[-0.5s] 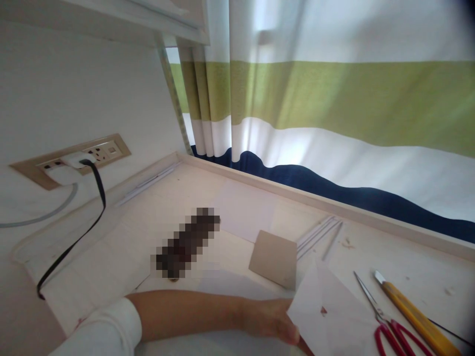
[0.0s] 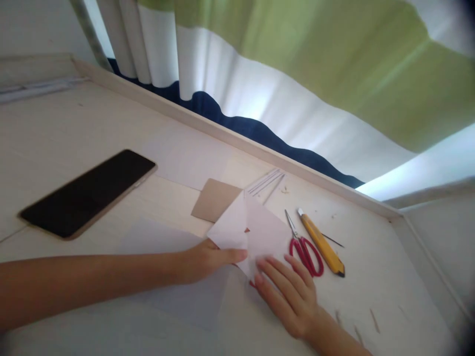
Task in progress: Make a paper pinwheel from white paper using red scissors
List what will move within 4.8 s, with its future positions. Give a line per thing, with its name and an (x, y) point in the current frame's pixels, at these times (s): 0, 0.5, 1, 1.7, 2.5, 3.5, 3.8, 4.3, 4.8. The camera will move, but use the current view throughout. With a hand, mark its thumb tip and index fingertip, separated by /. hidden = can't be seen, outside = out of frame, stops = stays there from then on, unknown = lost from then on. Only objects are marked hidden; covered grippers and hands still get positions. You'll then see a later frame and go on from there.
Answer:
white paper pinwheel: (251, 231) (247, 232) (251, 233) (255, 237) (260, 260) (266, 243) (263, 245) (259, 235) (263, 251)
right hand: (268, 296)/(256, 285) (261, 269)/(256, 263) (262, 258)/(266, 247) (259, 258)/(274, 220) (257, 263)/(252, 253) (267, 250)/(263, 243) (267, 252)/(261, 238) (274, 276)/(261, 269) (272, 291)/(260, 272)

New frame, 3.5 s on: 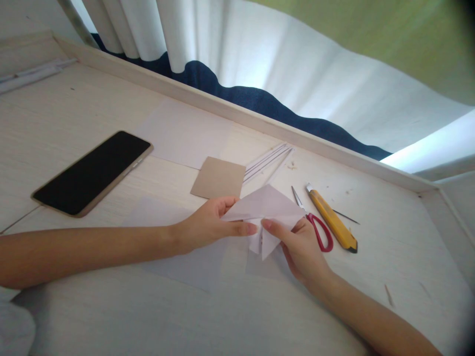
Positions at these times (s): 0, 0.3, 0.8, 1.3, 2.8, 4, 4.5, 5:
white paper pinwheel: (263, 216) (259, 218) (256, 207) (259, 223) (255, 222) (253, 217) stops
left hand: (258, 230)/(255, 216) (255, 222)/(255, 218) (251, 211)/(249, 212) (262, 226)/(267, 218) (254, 225)/(263, 221) (249, 219)/(254, 220) (249, 218)/(258, 217) (250, 220)/(258, 218)
right hand: (264, 223)/(261, 216) (264, 224)/(259, 212) (271, 247)/(257, 241) (269, 261)/(257, 243) (256, 243)/(257, 230) (259, 244)/(258, 241) (260, 244)/(255, 231) (254, 245)/(254, 234)

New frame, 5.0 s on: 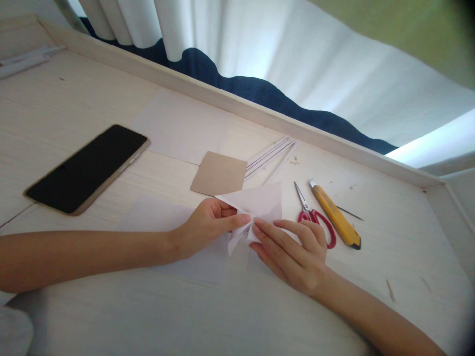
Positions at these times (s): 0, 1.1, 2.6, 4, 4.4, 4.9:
white paper pinwheel: (252, 214) (254, 215) (260, 217) (258, 226) stops
left hand: (253, 218)/(260, 215) (253, 224)/(262, 216) (254, 223)/(262, 205) (254, 234)/(261, 223) (255, 235)/(263, 219) (256, 236)/(265, 225)
right hand: (256, 243)/(256, 232) (253, 250)/(255, 236) (303, 235)/(294, 226) (269, 234)/(286, 220) (267, 236)/(285, 211) (262, 237)/(269, 233)

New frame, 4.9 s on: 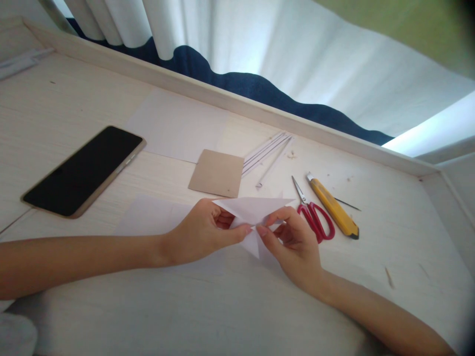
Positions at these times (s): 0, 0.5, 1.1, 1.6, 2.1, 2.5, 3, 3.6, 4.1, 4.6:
left hand: (254, 230)/(262, 219) (253, 231)/(264, 220) (254, 233)/(262, 221) (254, 236)/(262, 219) (255, 228)/(261, 226) (255, 228)/(263, 226) (255, 229)/(264, 215) (254, 230)/(263, 212) (253, 232)/(261, 221) (252, 230)/(257, 227)
right hand: (260, 231)/(267, 227) (259, 231)/(271, 229) (260, 229)/(275, 229) (260, 231)/(276, 233) (261, 230)/(276, 229) (261, 229)/(276, 229) (260, 229)/(275, 228) (276, 218)/(280, 193) (285, 219)/(283, 212) (266, 237)/(258, 235)

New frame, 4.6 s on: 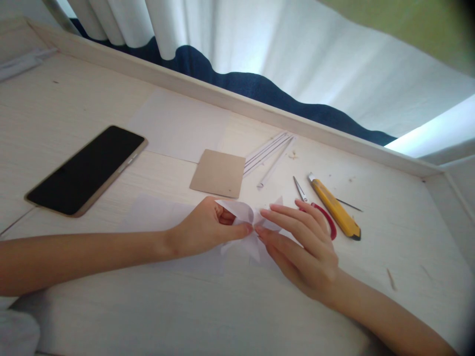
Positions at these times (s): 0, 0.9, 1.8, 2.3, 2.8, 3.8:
left hand: (253, 230)/(258, 228) (257, 236)/(265, 226) (253, 232)/(255, 228) (253, 227)/(255, 224) (253, 228)/(257, 223) (252, 226)/(254, 219)
right hand: (267, 237)/(259, 235) (286, 231)/(285, 218) (266, 248)/(261, 245) (265, 251)/(263, 249) (265, 246)/(258, 235) (266, 244)/(259, 229)

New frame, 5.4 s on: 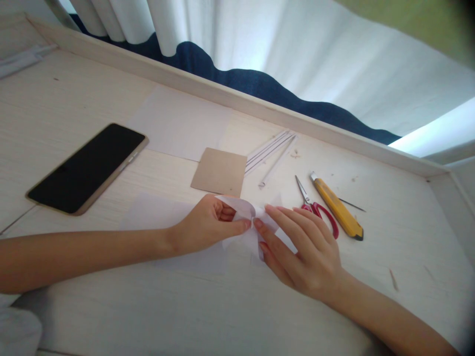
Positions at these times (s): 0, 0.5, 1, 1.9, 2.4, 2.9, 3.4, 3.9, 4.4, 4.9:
white paper pinwheel: (250, 222) (250, 222) (254, 223) (251, 218) (246, 212) (246, 212) (246, 212) (246, 212) (248, 228) (250, 212)
left hand: (253, 225)/(261, 220) (252, 225)/(263, 218) (253, 225)/(262, 216) (259, 217)/(261, 210) (216, 232)/(245, 210) (174, 268)/(215, 224) unknown
right hand: (263, 247)/(259, 229) (264, 247)/(259, 231) (272, 240)/(269, 230) (271, 223)/(269, 212) (287, 231)/(285, 198) (309, 242)/(296, 222) unknown

